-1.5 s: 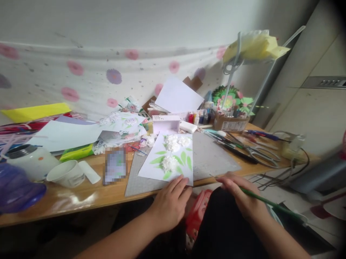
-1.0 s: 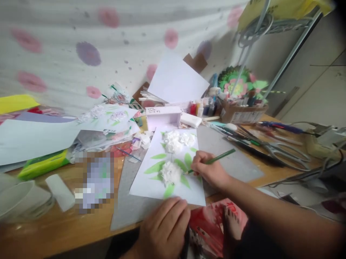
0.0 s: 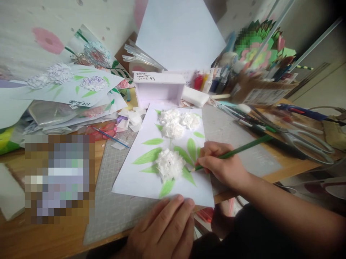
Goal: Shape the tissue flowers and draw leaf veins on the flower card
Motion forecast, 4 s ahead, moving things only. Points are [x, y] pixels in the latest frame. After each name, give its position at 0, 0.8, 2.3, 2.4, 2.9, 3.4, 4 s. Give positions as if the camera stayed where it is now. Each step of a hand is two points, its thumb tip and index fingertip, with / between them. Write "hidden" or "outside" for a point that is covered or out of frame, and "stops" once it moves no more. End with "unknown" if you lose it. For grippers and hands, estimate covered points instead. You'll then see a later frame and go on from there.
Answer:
green colored pencil: [231, 153] [237, 161] [229, 158] [229, 158] [229, 156] [231, 159] [231, 159]
right hand: [200, 159]/[210, 169] [206, 169]/[220, 178] [198, 166]/[213, 174] [200, 167]/[214, 174] [201, 165]/[216, 170] [199, 167]/[214, 174] [204, 168]/[220, 175]

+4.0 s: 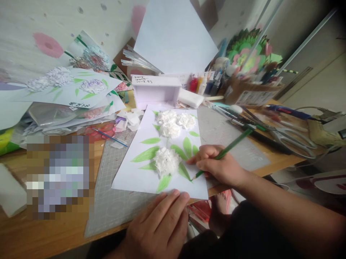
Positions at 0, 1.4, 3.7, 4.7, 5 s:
white card with tissue flowers and green leaves: [164, 150] [164, 150] [192, 206] [183, 213] [204, 168]
green colored pencil: [222, 154] [231, 240] [245, 152] [261, 168] [291, 142]
left hand: [182, 221]/[189, 212] outside/[168, 258] outside/[132, 258] [150, 162]/[137, 158] unknown
right hand: [198, 164]/[213, 169] [217, 210]/[207, 209] [227, 146]/[227, 144] [228, 153]/[223, 152] [252, 137]/[252, 143]

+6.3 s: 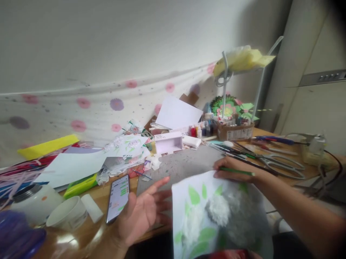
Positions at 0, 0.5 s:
white card with tissue flowers and green leaves: [219, 217] [191, 225]
green colored pencil: [236, 171] [208, 195]
left hand: [133, 189]/[169, 177] [191, 186]/[190, 190]
right hand: [215, 176]/[219, 179] [192, 181]/[191, 184]

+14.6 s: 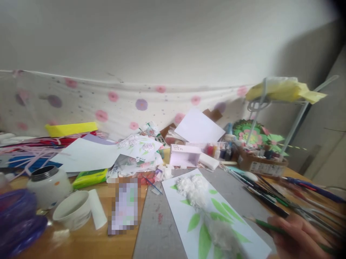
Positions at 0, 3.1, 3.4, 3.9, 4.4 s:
white card with tissue flowers and green leaves: [208, 217] [208, 217] [214, 228] [225, 229] [223, 213]
green colored pencil: hidden [278, 256] outside [304, 243] [265, 216]

